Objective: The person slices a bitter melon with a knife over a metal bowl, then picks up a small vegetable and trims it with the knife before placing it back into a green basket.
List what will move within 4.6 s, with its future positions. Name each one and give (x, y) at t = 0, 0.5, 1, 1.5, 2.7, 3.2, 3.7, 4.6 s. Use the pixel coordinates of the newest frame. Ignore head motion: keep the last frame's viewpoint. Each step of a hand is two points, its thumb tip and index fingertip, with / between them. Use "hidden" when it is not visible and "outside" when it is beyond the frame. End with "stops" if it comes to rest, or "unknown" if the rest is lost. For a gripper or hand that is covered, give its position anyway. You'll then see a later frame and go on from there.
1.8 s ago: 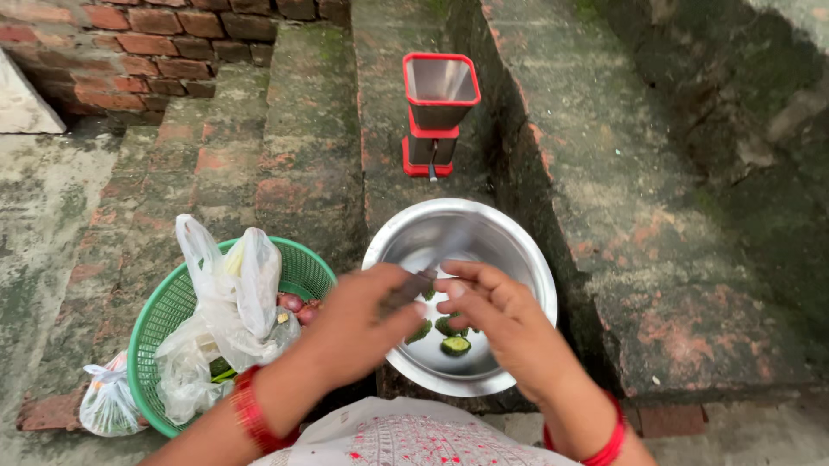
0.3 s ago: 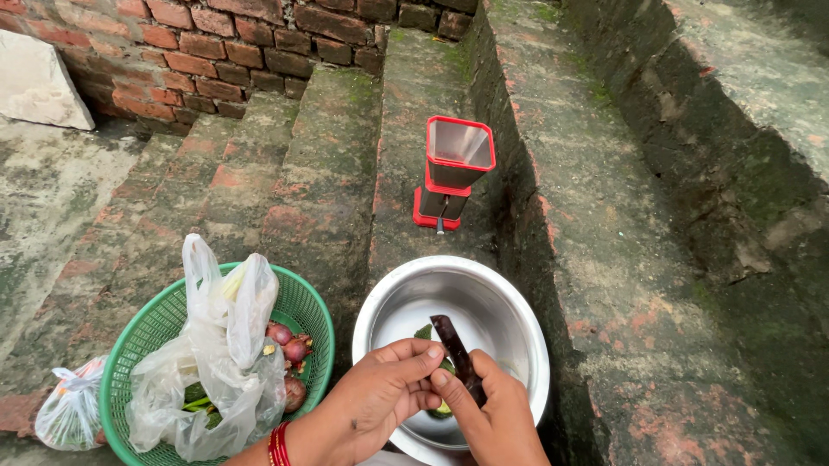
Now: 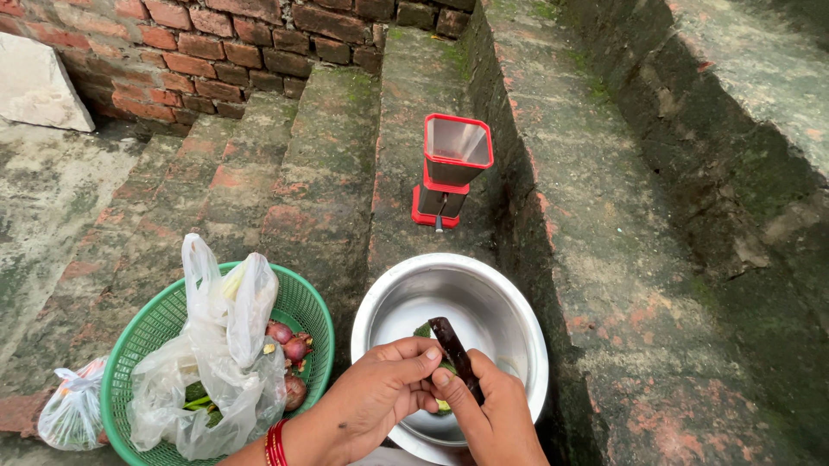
dark-bladed knife: (457, 359) (449, 362) (485, 344) (450, 364) (498, 348) (480, 349) stops
small bitter melon: hidden hidden (422, 358) hidden (419, 354) (460, 358) (463, 371) (459, 363)
left hand: (430, 352)/(446, 359) (430, 362)/(436, 366) (422, 331)/(421, 339) (436, 356)/(438, 357) (422, 333)/(436, 328) (457, 344)/(470, 340) (461, 359)/(477, 353) (462, 369)/(473, 353)
right hand: (443, 374)/(444, 381) (436, 375)/(455, 396) (474, 355)/(500, 375) (429, 378)/(446, 384) (484, 368)/(512, 382) (447, 381)/(470, 370) (435, 394)/(459, 358) (437, 384)/(465, 371)

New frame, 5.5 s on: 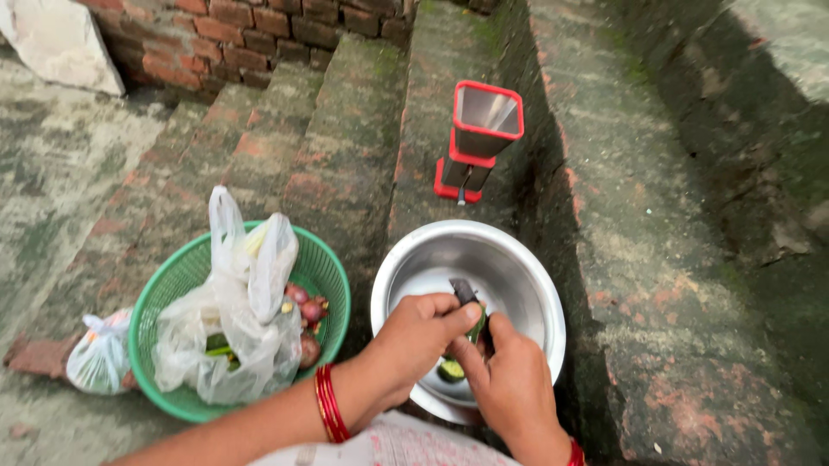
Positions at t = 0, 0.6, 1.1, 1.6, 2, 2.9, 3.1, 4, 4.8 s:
dark-bladed knife: (474, 317) (466, 321) (470, 322) (457, 319) (456, 318) (456, 313) (455, 313) (461, 314) (493, 361)
left hand: (477, 310)/(480, 329) (470, 311)/(486, 307) (475, 309)/(489, 311) (464, 302)/(481, 305) (459, 298)/(477, 305) (462, 306)/(474, 308) (464, 305)/(475, 309) (465, 305)/(481, 303) (445, 292)/(473, 308)
right hand: (456, 336)/(484, 341) (447, 338)/(481, 345) (451, 338)/(482, 339) (451, 338)/(474, 337) (450, 338)/(473, 348) (450, 340)/(473, 315) (453, 335)/(473, 327) (457, 334)/(476, 334) (454, 338)/(468, 378)

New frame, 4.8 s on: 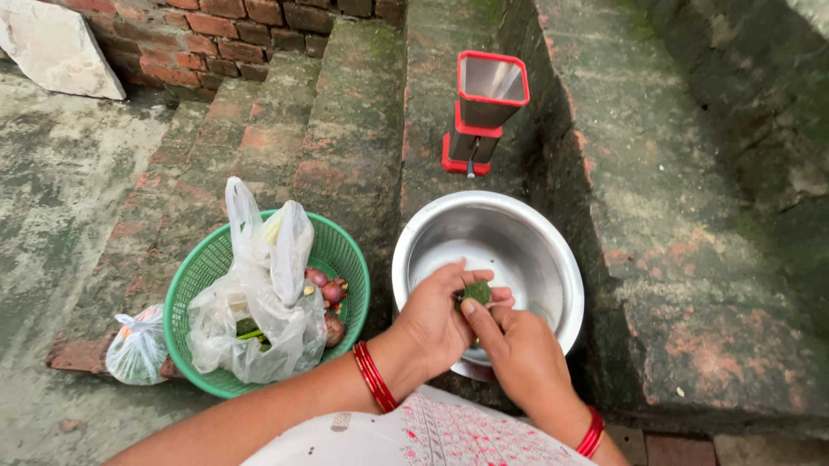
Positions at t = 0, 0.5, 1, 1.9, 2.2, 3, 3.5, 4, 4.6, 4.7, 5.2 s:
dark-bladed knife: (513, 326) (539, 357) (532, 291) (520, 297) (508, 301) (524, 301) (516, 290) (521, 290) (528, 288) (526, 288) (538, 291)
small bitter melon: (477, 294) (480, 291) (493, 299) (477, 280) (476, 280) (481, 279) (467, 272) (483, 271) (476, 272) (482, 271) (475, 273)
left hand: (460, 263)/(489, 277) (478, 281)/(481, 273) (489, 289)/(500, 285) (487, 275)/(496, 269) (473, 267)/(488, 271) (479, 268)/(494, 268) (461, 256)/(476, 257) (481, 263)/(493, 262) (470, 256)/(486, 255) (475, 259)/(489, 257) (466, 256)/(474, 252)
right hand: (472, 307)/(488, 345) (525, 311)/(516, 355) (499, 310)/(519, 310) (525, 305)/(530, 317) (514, 306)/(518, 309) (524, 300)/(528, 311) (522, 294)/(528, 304) (520, 289)/(529, 305) (524, 288)/(531, 295) (522, 288)/(529, 295) (534, 305)/(537, 303)

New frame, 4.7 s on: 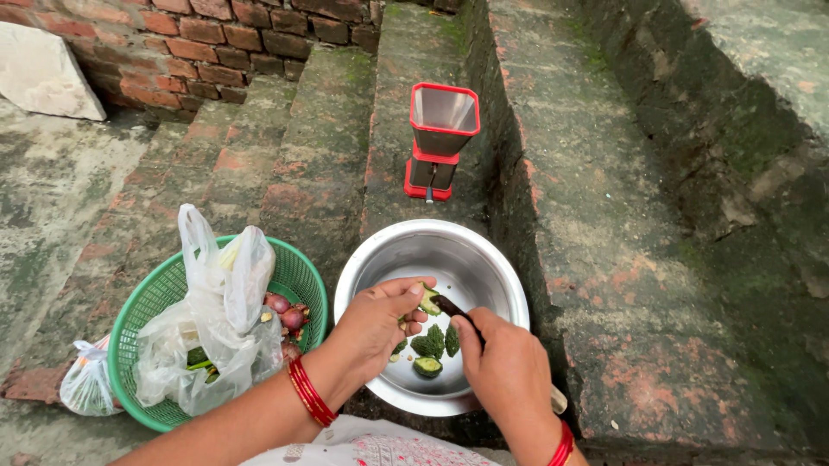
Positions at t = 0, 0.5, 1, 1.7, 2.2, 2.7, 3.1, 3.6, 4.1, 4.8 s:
dark-bladed knife: (464, 320) (478, 322) (477, 329) (465, 340) (452, 345) (462, 342) (463, 328) (455, 344) (454, 344) (471, 328)
small bitter melon: (426, 302) (426, 301) (445, 318) (432, 321) (426, 319) (437, 312) (433, 312) (436, 323) (434, 321) (438, 316)
left hand: (418, 290)/(434, 287) (414, 286)/(425, 281) (443, 303)/(458, 296) (430, 326)/(442, 318) (421, 321)/(432, 315) (420, 309)/(430, 316) (418, 309)/(434, 310) (428, 313)/(441, 318) (426, 308)/(444, 311) (429, 312)/(445, 305)
right hand: (458, 320)/(467, 326) (472, 337)/(478, 334) (445, 329)/(447, 332) (471, 352)/(471, 338) (452, 352)/(454, 340) (466, 349)/(461, 337) (466, 336)/(463, 318) (456, 351)/(453, 336) (454, 352)/(444, 349) (473, 337)/(470, 317)

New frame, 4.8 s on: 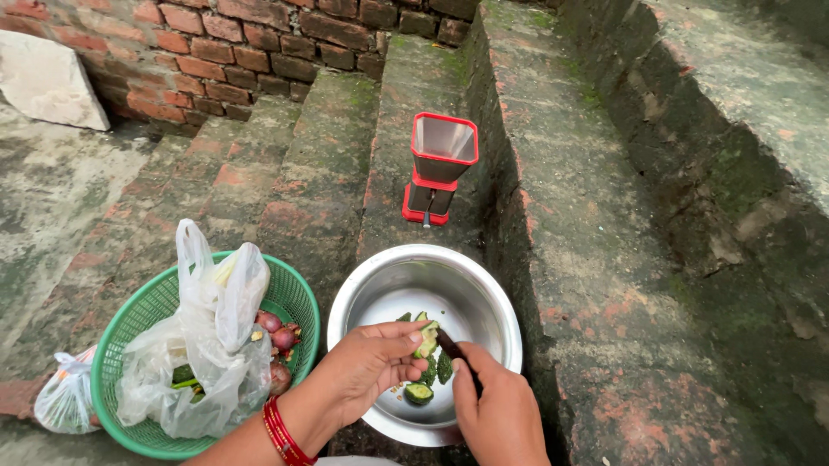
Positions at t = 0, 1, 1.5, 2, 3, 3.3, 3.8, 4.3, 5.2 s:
dark-bladed knife: (457, 355) (463, 362) (452, 349) (457, 346) (463, 350) (457, 339) (442, 367) (432, 360) (492, 340)
small bitter melon: (425, 339) (399, 349) stops
bumpy green bitter melon: hidden hidden hidden hidden hidden (263, 293) (408, 370) (395, 360) (410, 343)
left hand: (416, 337)/(432, 330) (343, 289)/(337, 266) (252, 351)/(253, 343) (195, 380)/(187, 367) (165, 354)/(159, 353) (234, 286)/(250, 275) (397, 349)/(413, 354) (405, 366)/(419, 359) (421, 316)/(415, 332)
right hand: (459, 364)/(457, 343) (470, 378)/(465, 343) (452, 366)/(451, 348) (460, 363)/(460, 346) (461, 368)/(452, 352) (458, 356)/(441, 350) (418, 376)/(422, 368) (418, 370)/(405, 371) (477, 357)/(516, 346)

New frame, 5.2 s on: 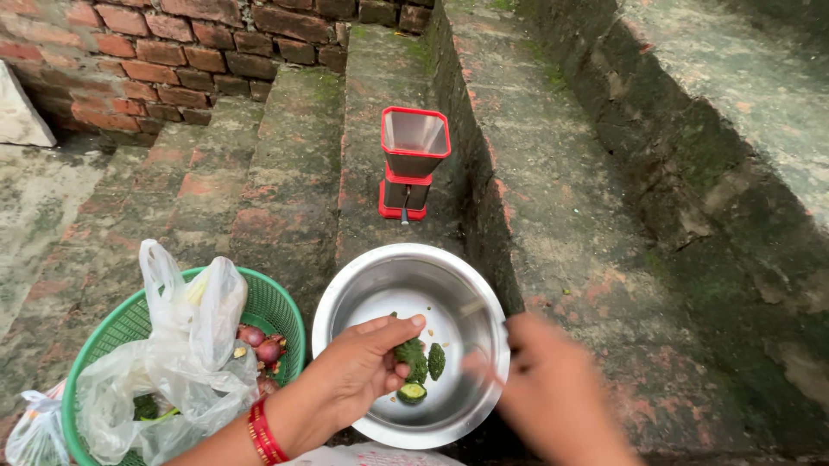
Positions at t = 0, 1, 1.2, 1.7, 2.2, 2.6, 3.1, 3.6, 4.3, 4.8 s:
dark-bladed knife: (490, 339) (557, 299) (638, 291) (470, 338) (427, 372) (426, 380) (418, 379) (397, 366) (457, 356) (471, 350)
bumpy green bitter melon: (407, 349) (385, 346) (388, 342) (401, 358) (427, 389) (422, 398) (423, 391) (427, 355) (414, 359) (414, 359)
left hand: (415, 320)/(411, 337) (383, 323)/(391, 333) (386, 325)/(397, 331) (391, 356)/(409, 347) (404, 388)/(423, 381) (407, 392)/(430, 392) (408, 397)/(422, 396) (399, 363)/(422, 341) (403, 337)/(409, 328) (164, 348)/(175, 354)
right hand: (476, 359)/(514, 343) (529, 314)/(563, 332) (614, 303)/(654, 312) (479, 366)/(470, 349) (388, 430)/(419, 390) (385, 434)/(403, 387) (385, 428)/(413, 384) (402, 394)/(401, 414) (446, 374)/(451, 398) (459, 375)/(469, 382)

